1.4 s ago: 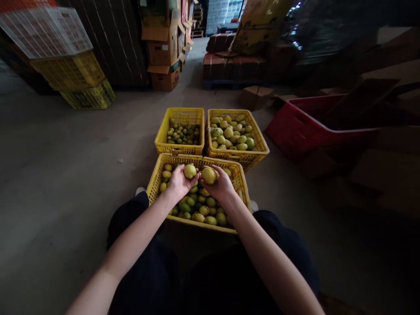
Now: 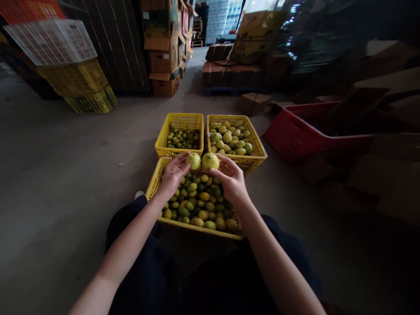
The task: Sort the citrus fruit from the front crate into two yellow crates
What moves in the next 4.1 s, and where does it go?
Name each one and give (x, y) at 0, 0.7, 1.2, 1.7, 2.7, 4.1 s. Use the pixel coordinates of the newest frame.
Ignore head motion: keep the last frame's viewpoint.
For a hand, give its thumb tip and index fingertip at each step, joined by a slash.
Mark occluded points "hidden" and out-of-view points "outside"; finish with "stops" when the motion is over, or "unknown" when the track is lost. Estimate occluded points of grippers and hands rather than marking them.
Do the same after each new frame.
small pale yellow-green lemon: (194, 161) (186, 176) (201, 199) (193, 144) hidden hidden
medium yellow lemon: (210, 163) (199, 178) (213, 176) (220, 180) hidden hidden
left hand: (190, 164)/(187, 152) (181, 164)/(190, 162) (199, 188)/(201, 190) (176, 150)/(175, 151) (174, 172)/(175, 173) (196, 191)/(193, 189)
right hand: (209, 169)/(214, 156) (199, 169)/(196, 173) (216, 168)/(212, 171) (222, 169)/(218, 175) (234, 173)/(228, 168) (229, 180)/(227, 179)

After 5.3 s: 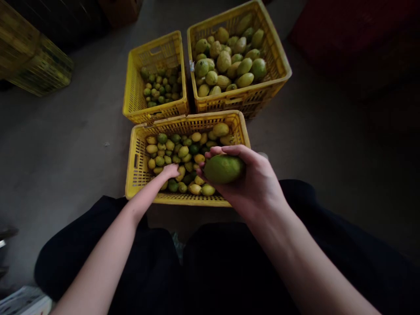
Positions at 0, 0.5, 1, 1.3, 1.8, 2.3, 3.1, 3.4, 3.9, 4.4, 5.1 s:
oval green citrus fruit: (223, 169) (226, 167) (223, 168) (210, 154) (187, 162) (174, 161) (179, 156) (161, 152) (154, 146) (137, 158) (110, 177)
large bumpy yellow lemon: hidden hidden (174, 176) (145, 152) (136, 175) (124, 175) (136, 165) (128, 160) (135, 162) (136, 173) (139, 171)
right hand: (223, 147)/(224, 149) (225, 146)/(227, 147) (221, 144)/(222, 147) (210, 133)/(212, 134) (184, 130)/(173, 144) (169, 137)/(160, 149) (177, 139)/(170, 144) (161, 135)/(151, 141) (149, 146)/(149, 124) (129, 195)/(121, 154) (123, 189)/(134, 153)

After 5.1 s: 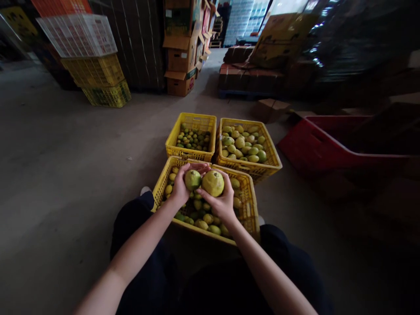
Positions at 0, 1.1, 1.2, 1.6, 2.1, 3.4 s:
oval green citrus fruit: (192, 180) (189, 175) (188, 176) (190, 177) (192, 171) hidden
large bumpy yellow lemon: (213, 184) (216, 178) (218, 182) (218, 183) (222, 182) (196, 214)
left hand: (192, 164)/(200, 169) (186, 165)/(191, 160) (186, 164)/(191, 161) (186, 162)/(194, 161) (187, 166)/(193, 159) (186, 189)/(180, 184)
right hand: (196, 191)/(211, 173) (225, 168)/(212, 170) (229, 167)/(211, 170) (230, 167)/(209, 170) (228, 170)/(218, 170) (192, 204)/(191, 207)

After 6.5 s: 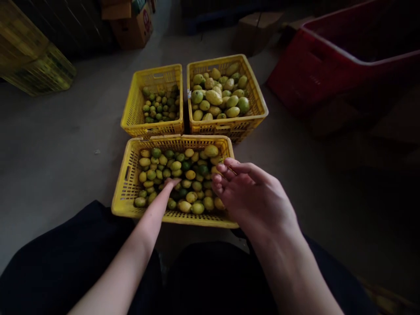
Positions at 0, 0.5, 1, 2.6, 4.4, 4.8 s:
large knobbly yellow-green lemon: hidden (172, 166) (224, 167) (203, 148) (138, 194) (134, 196)
small light green lemon: hidden hidden hidden (161, 164) (122, 185) (121, 184)
right hand: (231, 163)/(232, 160) (194, 153)/(185, 159) (230, 143)/(222, 148) (218, 134)/(203, 138) (146, 174)/(130, 176) (144, 178)/(126, 180)

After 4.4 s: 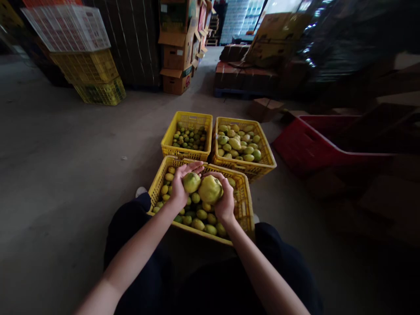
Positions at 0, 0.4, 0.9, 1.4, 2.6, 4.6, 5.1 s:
large knobbly yellow-green lemon: (210, 190) (210, 190) (212, 182) hidden (211, 183) (247, 177) (245, 156)
small light green lemon: (191, 183) (191, 182) (197, 175) (197, 176) (189, 176) (200, 211) hidden
left hand: (186, 164)/(199, 163) (188, 165)/(200, 164) (190, 166)/(198, 163) (190, 165)/(199, 162) (185, 166)/(191, 165) (204, 200)/(204, 198) (180, 166)/(184, 167)
right hand: (221, 179)/(205, 178) (222, 180)/(205, 179) (223, 171)/(215, 171) unknown

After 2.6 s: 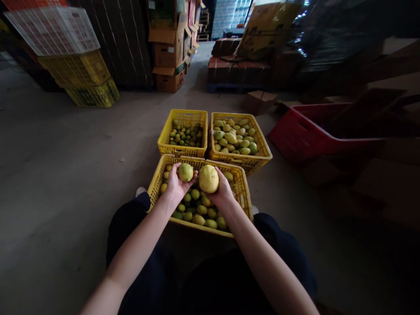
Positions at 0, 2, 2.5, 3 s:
large knobbly yellow-green lemon: (209, 179) (244, 170) (241, 150) (238, 131)
small light green lemon: (186, 172) (198, 206) hidden hidden
left hand: (181, 163)/(187, 162) (201, 195)/(201, 193) (176, 164)/(180, 164) (179, 166)/(182, 168)
right hand: (213, 166)/(208, 168) (264, 159)/(250, 156) unknown

